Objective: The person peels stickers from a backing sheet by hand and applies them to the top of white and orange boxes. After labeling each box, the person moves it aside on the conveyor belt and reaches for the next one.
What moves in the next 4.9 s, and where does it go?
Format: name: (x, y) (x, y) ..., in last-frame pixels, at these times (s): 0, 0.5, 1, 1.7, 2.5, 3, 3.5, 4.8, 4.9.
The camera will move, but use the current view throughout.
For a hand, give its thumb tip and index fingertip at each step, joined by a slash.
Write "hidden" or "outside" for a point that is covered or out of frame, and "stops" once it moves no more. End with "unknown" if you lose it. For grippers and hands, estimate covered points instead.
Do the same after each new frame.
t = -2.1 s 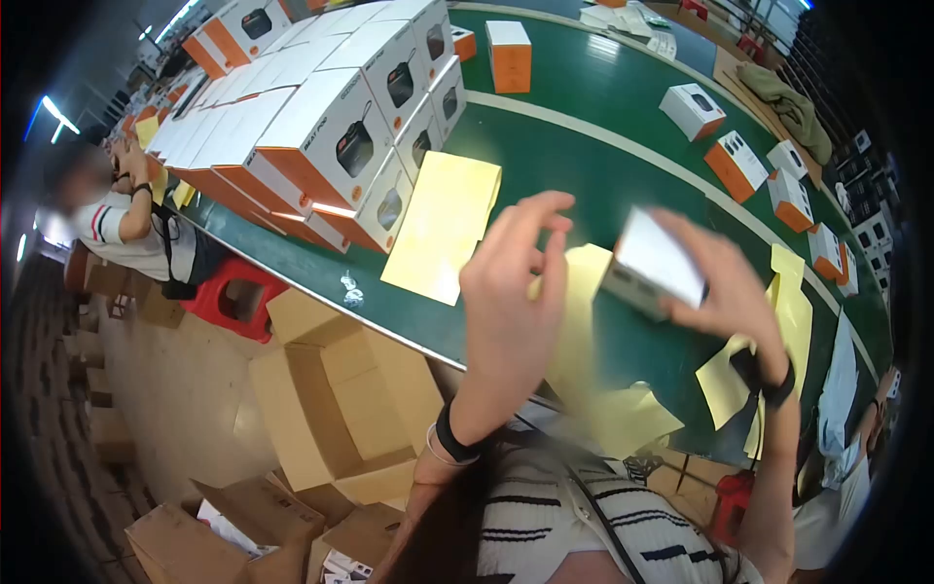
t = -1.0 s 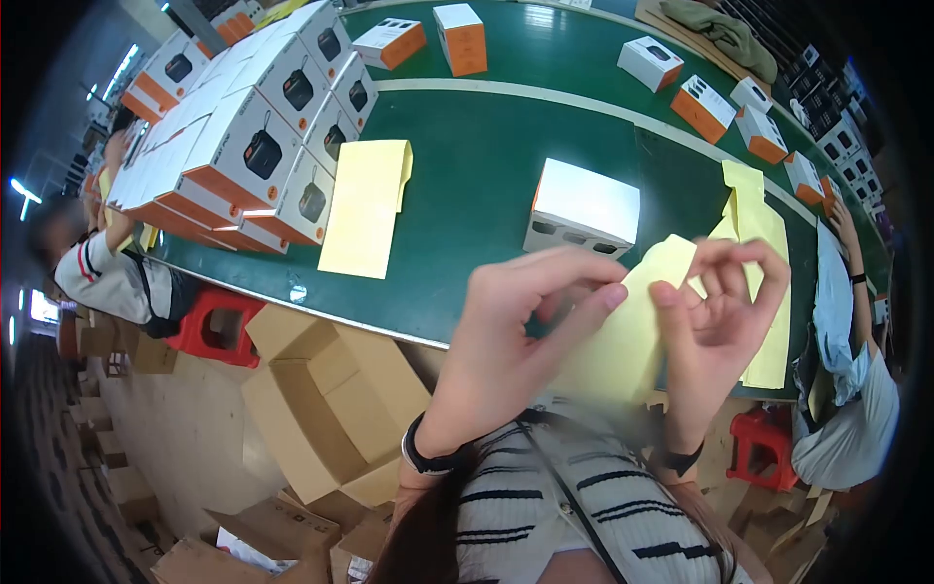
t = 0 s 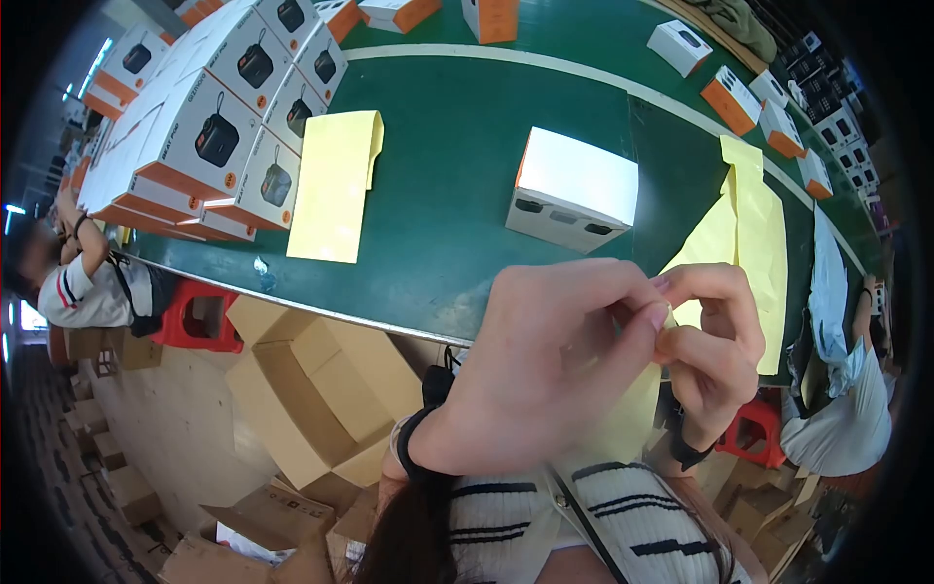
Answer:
white and orange box: (572, 190) (572, 190) (572, 190) (553, 171) (585, 125) (750, 79) stops
white and orange box: (490, 18) (490, 18) (490, 18) (490, 18) (490, 18) (648, 25) (672, 222) (645, 219) (645, 219)
creased yellow sticker sheet: (625, 401) (624, 391) (565, 335) (529, 330) (551, 302) (560, 274) (596, 314) (622, 401) (617, 403)
left hand: (639, 313)/(652, 318) (632, 307)/(645, 308) (529, 277)/(535, 234) (489, 271)/(547, 193) (526, 225)/(552, 135) (478, 207)/(455, 153) (573, 223)/(538, 132) (623, 356)/(642, 327) (622, 355)/(641, 330)
right hand: (638, 356)/(645, 333) (639, 340)/(650, 320) (648, 306)/(660, 306) (582, 219)/(600, 183) (597, 125)/(597, 95) (642, 18)/outside (656, 259)/(666, 169) (641, 348)/(662, 338) (640, 351)/(663, 342)

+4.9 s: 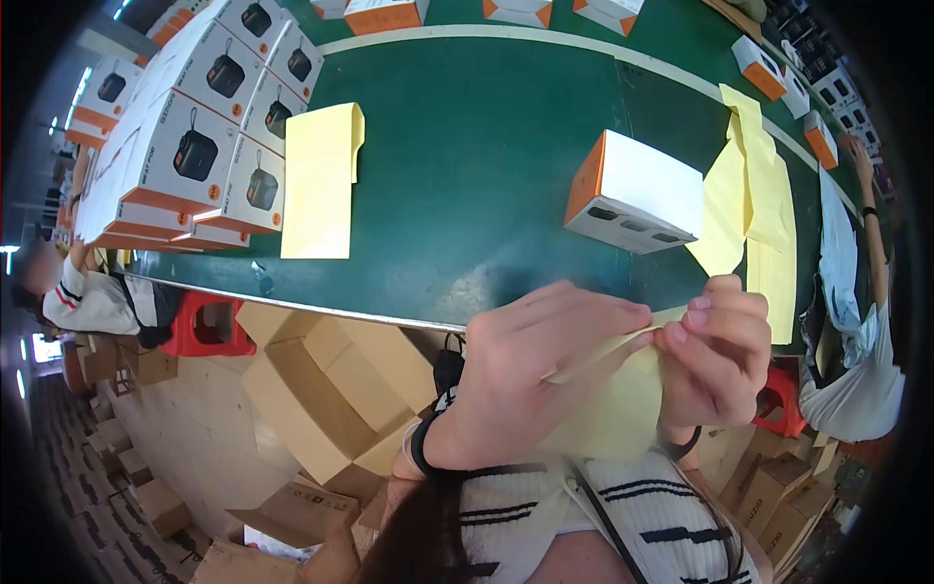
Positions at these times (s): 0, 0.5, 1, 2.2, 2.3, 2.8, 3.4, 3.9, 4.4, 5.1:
creased yellow sticker sheet: (616, 391) (595, 423) (601, 434) (605, 418) (616, 411) (629, 429) (668, 479) (708, 361) (727, 259) (727, 267)
left hand: (620, 339)/(639, 312) (597, 323)/(616, 325) (625, 304)/(630, 314) (633, 273)/(629, 270) (658, 259)/(655, 254) (703, 248)/(689, 255) (739, 310)/(739, 309) (664, 284)/(695, 262) (675, 317)/(722, 280) (676, 313)/(707, 270)
right hand: (640, 333)/(663, 324) (642, 345)/(643, 316) (650, 351)/(646, 319) (675, 301)/(666, 300) (694, 287)/(691, 284) (718, 281)/(717, 290) (757, 367)/(797, 278) (719, 343)/(772, 287) (702, 309)/(717, 292) (711, 312)/(709, 299)

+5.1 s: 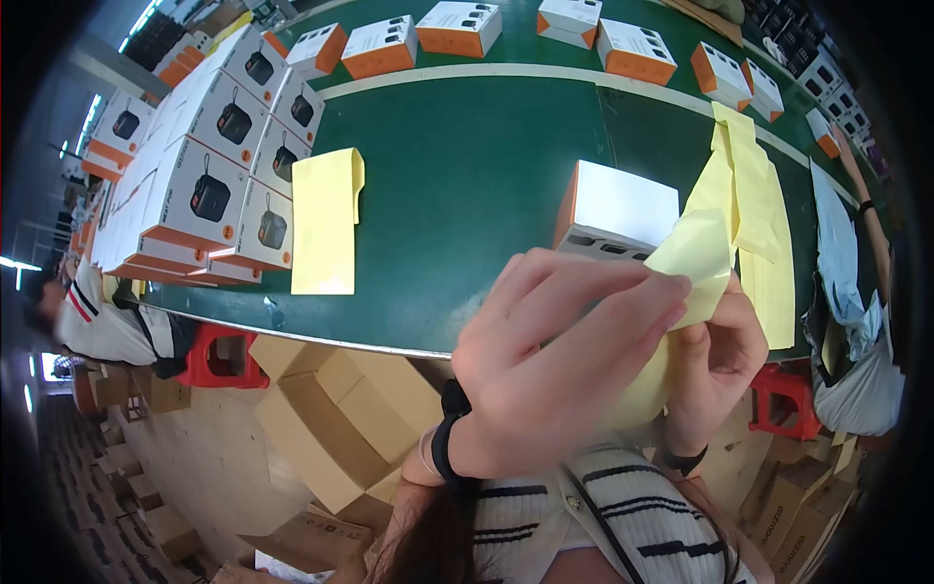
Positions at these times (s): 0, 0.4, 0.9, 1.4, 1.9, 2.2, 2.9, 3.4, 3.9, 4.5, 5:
creased yellow sticker sheet: (686, 277) (673, 271) (675, 276) (674, 271) (677, 278) (675, 279) (657, 269) (647, 276) (674, 257) (710, 269) (695, 264)
left hand: (638, 326)/(657, 283) (630, 344)/(648, 305) (627, 327)/(655, 297) (649, 310)/(659, 284) (650, 330)/(668, 293) (642, 332)/(653, 302) (654, 340)/(657, 291) (648, 338)/(665, 308) (642, 323)/(690, 278) (663, 281)/(703, 258) (653, 306)/(683, 297)
right hand: (677, 323)/(675, 311) (673, 315)/(676, 303) (657, 319)/(667, 318) (663, 321)/(668, 304) (657, 328)/(667, 304) (653, 328)/(657, 305) (667, 302)/(659, 293) (687, 311)/(671, 302) (692, 312)/(696, 298) (712, 286)/(718, 280) (701, 315)/(711, 309)

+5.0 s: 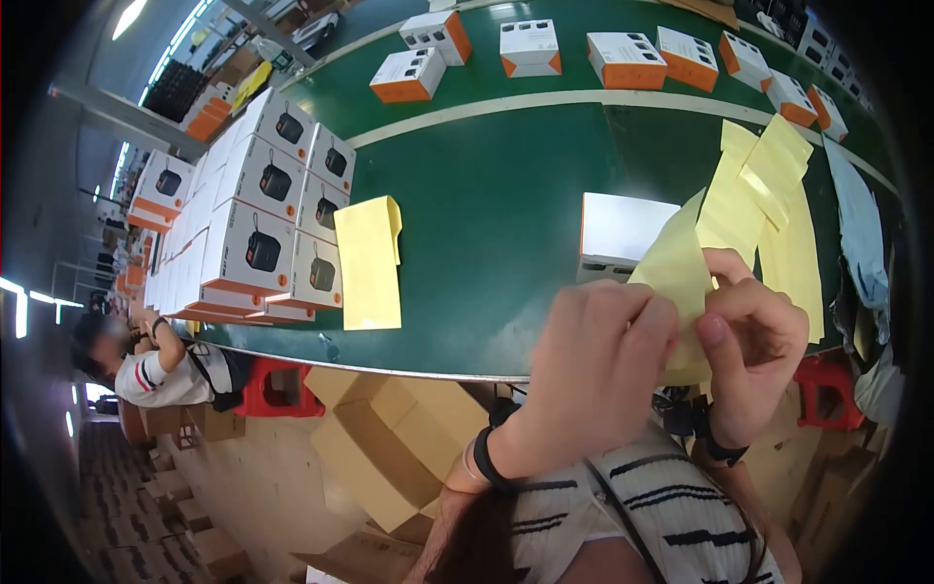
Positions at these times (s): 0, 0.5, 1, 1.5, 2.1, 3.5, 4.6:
white and orange box: (438, 35) (438, 35) (438, 35) (438, 35) (438, 35) (438, 35) (631, 19)
creased yellow sticker sheet: (674, 285) (557, 270) (567, 259) (581, 259) (575, 261) hidden hidden
left hand: (642, 324)/(661, 317) (641, 295)/(664, 272) (630, 312)/(629, 292) (623, 325)/(625, 302) (618, 333)/(620, 304) (351, 390)/(342, 381) unknown
right hand: (684, 329)/(691, 324) (678, 297)/(678, 286) (659, 311)/(666, 279) (653, 317)/(658, 282) (654, 327)/(664, 273) unknown

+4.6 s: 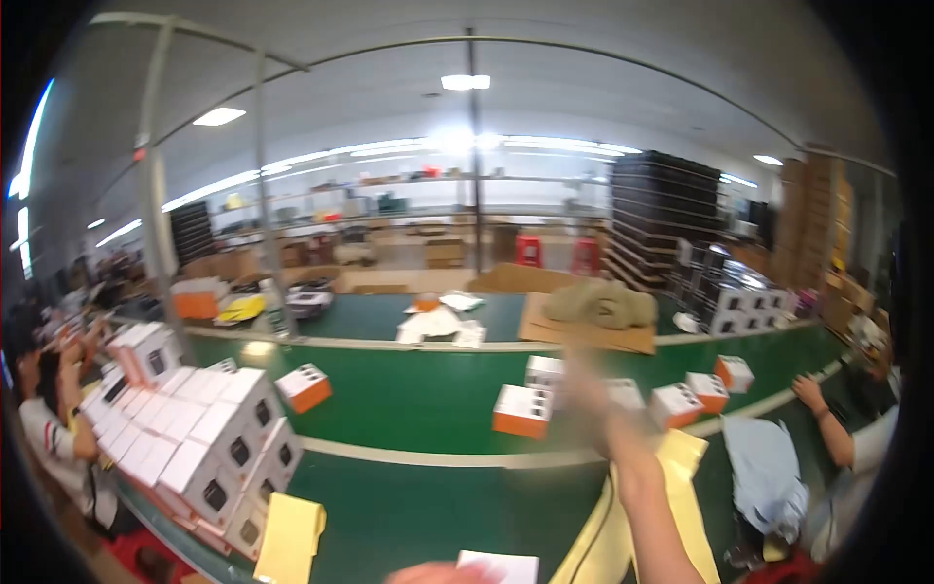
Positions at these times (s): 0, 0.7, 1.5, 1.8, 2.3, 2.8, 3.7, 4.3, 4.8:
white and orange box: (498, 569) (433, 580) stops
white and orange box: (547, 378) (516, 554) stops
bunch of yellow backing strips: (642, 518) (642, 518) (642, 518) (646, 521) (631, 583) outside outside stops
smooth yellow sticker sheet: (681, 555) (681, 555) (693, 547) (738, 544) outside outside outside (398, 567) (397, 582)
left hand: outside outside/(434, 565) outside/(647, 553) (623, 555)/(642, 521) outside/(608, 560) outside outside outside outside
right hand: (557, 389)/(565, 342) outside/(572, 537) (718, 559)/(734, 538) (741, 567)/(750, 556) outside outside outside outside outside

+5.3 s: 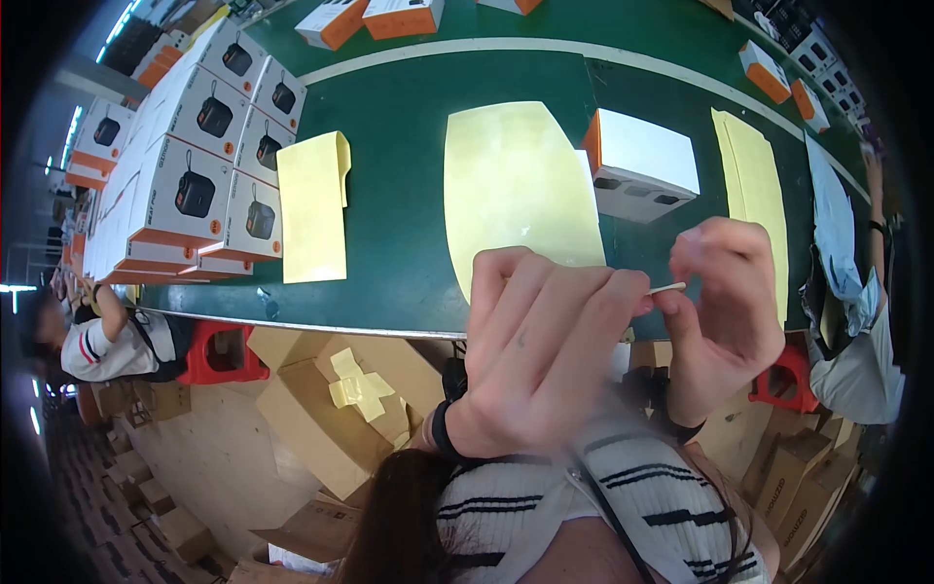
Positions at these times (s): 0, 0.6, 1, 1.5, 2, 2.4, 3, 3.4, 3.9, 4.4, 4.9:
smooth yellow sticker sheet: (521, 190) (531, 175) (504, 177) (509, 170) (675, 253) (566, 172) (535, 171) (553, 182) (604, 256) (643, 224) (489, 121)
left hand: (611, 313)/(630, 270) (658, 286)/(688, 191) (625, 326)/(682, 276) (617, 278)/(677, 270) (607, 217)/(623, 133) (622, 278)/(679, 252) (631, 287)/(648, 249) (636, 302)/(659, 258) (644, 262)/(666, 187) (620, 230)/(598, 184) (454, 245)/(402, 153)
right hand: (663, 277)/(688, 255) (675, 288)/(684, 266) (669, 305)/(683, 282) (663, 316)/(688, 274) (740, 270)/(736, 208) (682, 281)/(691, 249) (654, 285)/(667, 265) (659, 294)/(675, 257) (711, 252)/(719, 215) unknown

